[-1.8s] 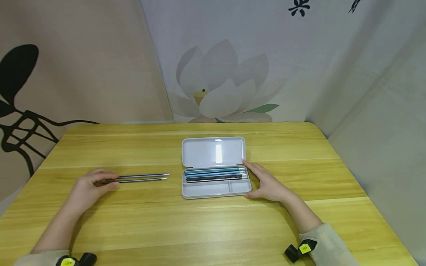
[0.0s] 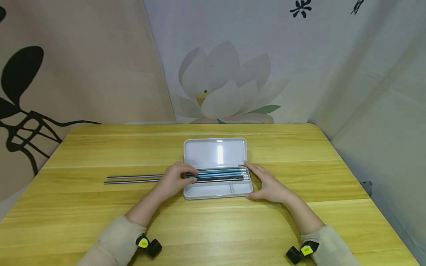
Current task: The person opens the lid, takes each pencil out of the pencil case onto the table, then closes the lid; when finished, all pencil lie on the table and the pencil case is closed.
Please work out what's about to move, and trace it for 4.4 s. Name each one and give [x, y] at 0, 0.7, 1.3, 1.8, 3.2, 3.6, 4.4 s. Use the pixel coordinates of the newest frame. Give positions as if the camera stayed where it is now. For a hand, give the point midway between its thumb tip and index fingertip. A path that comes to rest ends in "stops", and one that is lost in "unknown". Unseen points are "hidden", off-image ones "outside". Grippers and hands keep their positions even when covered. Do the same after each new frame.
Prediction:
dark gray pencil with white eraser: hidden hidden [215, 177] [215, 176] [174, 178] [154, 181] [137, 185]
left hand: [194, 177] [195, 179] [194, 181] [194, 180] [148, 180] [129, 185] [111, 187]

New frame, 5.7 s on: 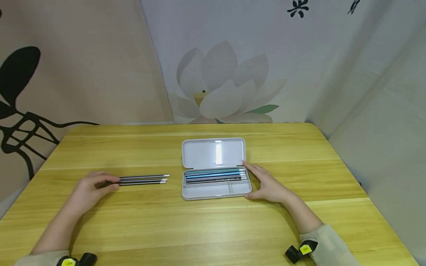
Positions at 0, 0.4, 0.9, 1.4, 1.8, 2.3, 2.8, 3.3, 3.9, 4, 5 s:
dark blue pencil with white eraser: hidden hidden hidden hidden hidden [214, 177] [214, 177] [214, 176] [209, 174] [206, 175] [172, 184]
left hand: [117, 183] [136, 180] [164, 180] [183, 178] [191, 175] [194, 179] [193, 181] [192, 180] [184, 177] [183, 178] [147, 186]

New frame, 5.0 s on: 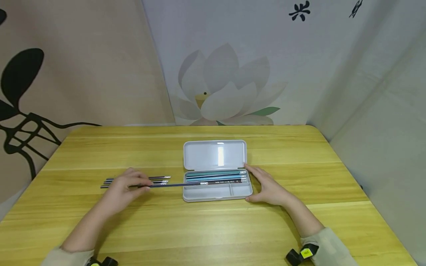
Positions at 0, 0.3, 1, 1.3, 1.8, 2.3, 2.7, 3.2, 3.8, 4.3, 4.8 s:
dark blue pencil with white eraser: [173, 185] [160, 190] [139, 191] [133, 190] [131, 188] stops
left hand: [148, 187] [135, 191] [114, 192] [109, 191] [106, 189] [108, 188] [118, 186] [139, 187] [167, 186] [185, 181] [195, 178]

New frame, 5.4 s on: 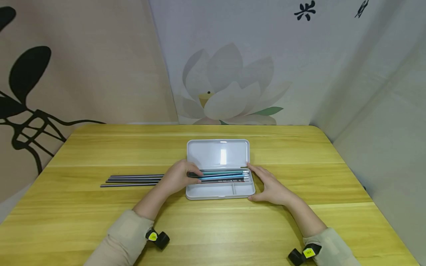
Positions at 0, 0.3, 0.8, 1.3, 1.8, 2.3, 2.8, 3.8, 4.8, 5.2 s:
black pencil with white lettering: [218, 180] [218, 180] [218, 180] [218, 180] [218, 180] [218, 182] [218, 182] [212, 179] [172, 184] [152, 187]
left hand: [198, 179] [198, 180] [197, 180] [197, 181] [197, 181] [197, 184] [198, 186] [189, 179] [147, 186] [128, 188]

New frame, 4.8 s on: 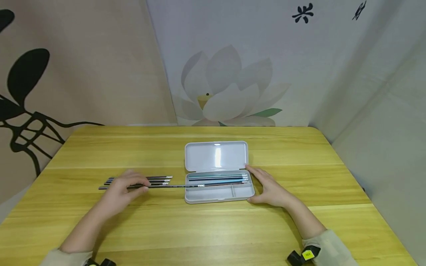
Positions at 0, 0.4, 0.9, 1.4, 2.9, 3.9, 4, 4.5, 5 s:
black pencil with white lettering: [170, 186] [150, 189] [135, 189] stops
left hand: [146, 188] [127, 190] [112, 191] [110, 189] [136, 183] [191, 185] [194, 184] [198, 184] [199, 186]

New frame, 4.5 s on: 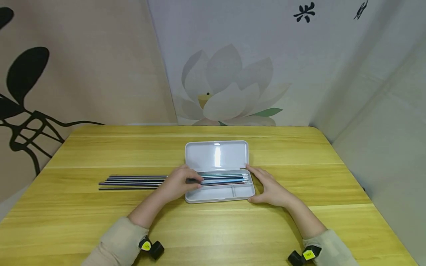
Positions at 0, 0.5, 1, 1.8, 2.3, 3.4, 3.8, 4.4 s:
silver and black striped pencil: [218, 183] [217, 183] [217, 182] [213, 181] [194, 185] [150, 191] [138, 193] [132, 193]
left hand: [198, 184] [199, 186] [199, 185] [192, 181] [172, 186] [126, 195] [115, 195] [110, 193]

